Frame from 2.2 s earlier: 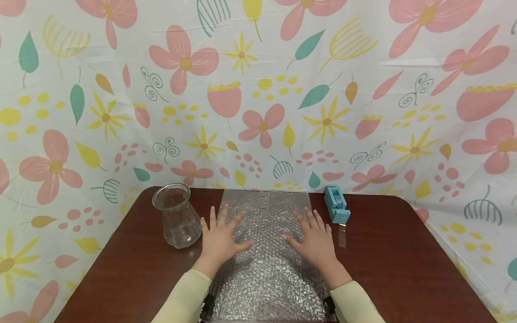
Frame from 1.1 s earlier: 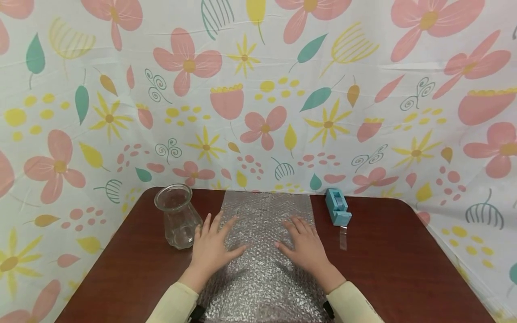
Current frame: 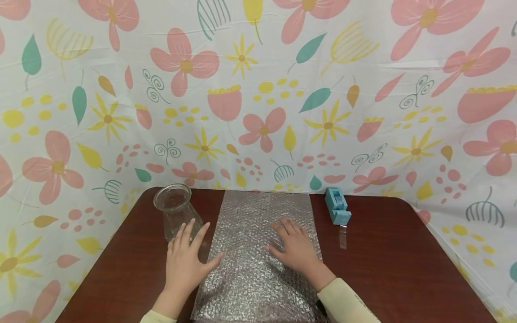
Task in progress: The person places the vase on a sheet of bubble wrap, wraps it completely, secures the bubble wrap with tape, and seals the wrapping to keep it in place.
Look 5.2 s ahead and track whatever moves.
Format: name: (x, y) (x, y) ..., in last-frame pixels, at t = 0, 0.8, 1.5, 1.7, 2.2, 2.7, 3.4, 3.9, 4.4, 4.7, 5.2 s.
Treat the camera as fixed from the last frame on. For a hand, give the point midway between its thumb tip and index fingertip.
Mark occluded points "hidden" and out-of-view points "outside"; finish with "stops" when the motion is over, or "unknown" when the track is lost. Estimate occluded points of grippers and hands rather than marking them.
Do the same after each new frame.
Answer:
clear glass vase: (179, 216) (179, 216) (179, 216) (179, 216) (179, 216) (179, 216) (179, 216) (179, 216) (185, 215) (187, 213) (199, 212)
left hand: (223, 238) (188, 234) (177, 221) (180, 221) (183, 219) (185, 219) (186, 219) (187, 219) (191, 219) (192, 218) (201, 218)

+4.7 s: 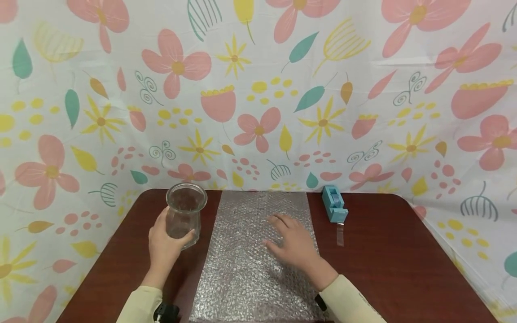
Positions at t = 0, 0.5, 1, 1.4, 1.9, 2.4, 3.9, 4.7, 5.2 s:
clear glass vase: (184, 215) (196, 214) (209, 216) (222, 221) (227, 226) (235, 231) (246, 236) (251, 240) (252, 247)
left hand: (190, 220) (198, 220) (209, 222) (222, 225) (232, 228) (242, 235) (255, 241) (253, 243) (255, 253)
right hand: (275, 229) (272, 223) (263, 225) (256, 229) (252, 231) (250, 235) (264, 240) (273, 240) (275, 247)

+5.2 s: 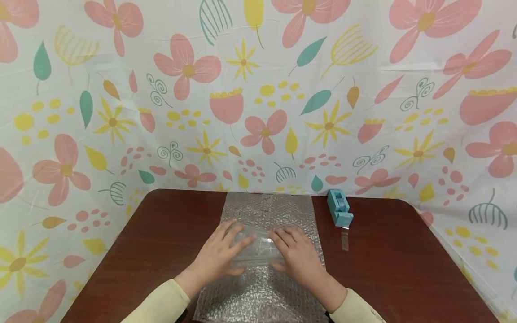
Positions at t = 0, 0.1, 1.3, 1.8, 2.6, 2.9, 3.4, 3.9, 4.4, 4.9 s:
clear glass vase: (257, 249) (257, 251) (261, 270) (262, 270) (262, 269) (262, 268) stops
left hand: (260, 254) (259, 256) (261, 275) (262, 274) (265, 271) (266, 269) stops
right hand: (279, 249) (278, 251) (281, 272) (280, 272) (280, 270) (279, 269) (280, 267) (282, 266) (285, 283) (285, 301)

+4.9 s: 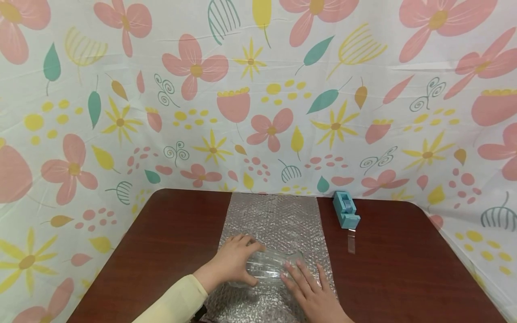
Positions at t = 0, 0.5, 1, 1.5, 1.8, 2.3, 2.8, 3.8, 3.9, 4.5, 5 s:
left hand: (270, 266) (270, 265) (270, 266) (272, 264) (270, 262) (279, 296) (279, 282) (281, 266) (281, 267) (285, 274) (282, 279)
right hand: (291, 303) (280, 301) (289, 270) (288, 268) (288, 266) stops

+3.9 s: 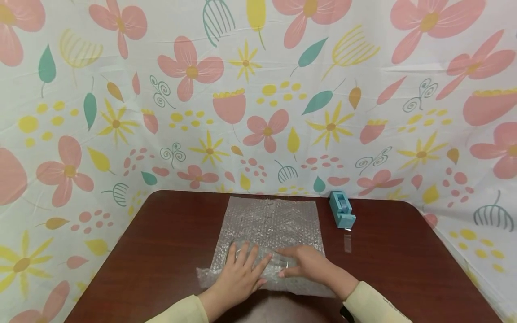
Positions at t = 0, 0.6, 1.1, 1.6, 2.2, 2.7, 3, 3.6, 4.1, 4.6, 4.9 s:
left hand: (277, 267) (281, 274) (279, 278) (282, 276) (281, 264) (280, 263) (278, 263) (280, 262) (281, 260) (279, 256) (278, 256)
right hand: (284, 263) (284, 265) (284, 263) (284, 260) (288, 256) (284, 287) (280, 281) (282, 264) (281, 263) stops

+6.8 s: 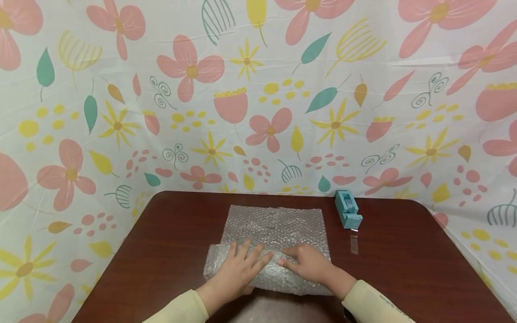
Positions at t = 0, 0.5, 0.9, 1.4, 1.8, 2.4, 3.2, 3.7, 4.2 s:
left hand: (273, 273) (273, 273) (273, 269) (276, 268) (278, 256) (277, 253) stops
right hand: (287, 257) (288, 258) (288, 253) (287, 251) (289, 252) (293, 248) (292, 275) (291, 266) (292, 265)

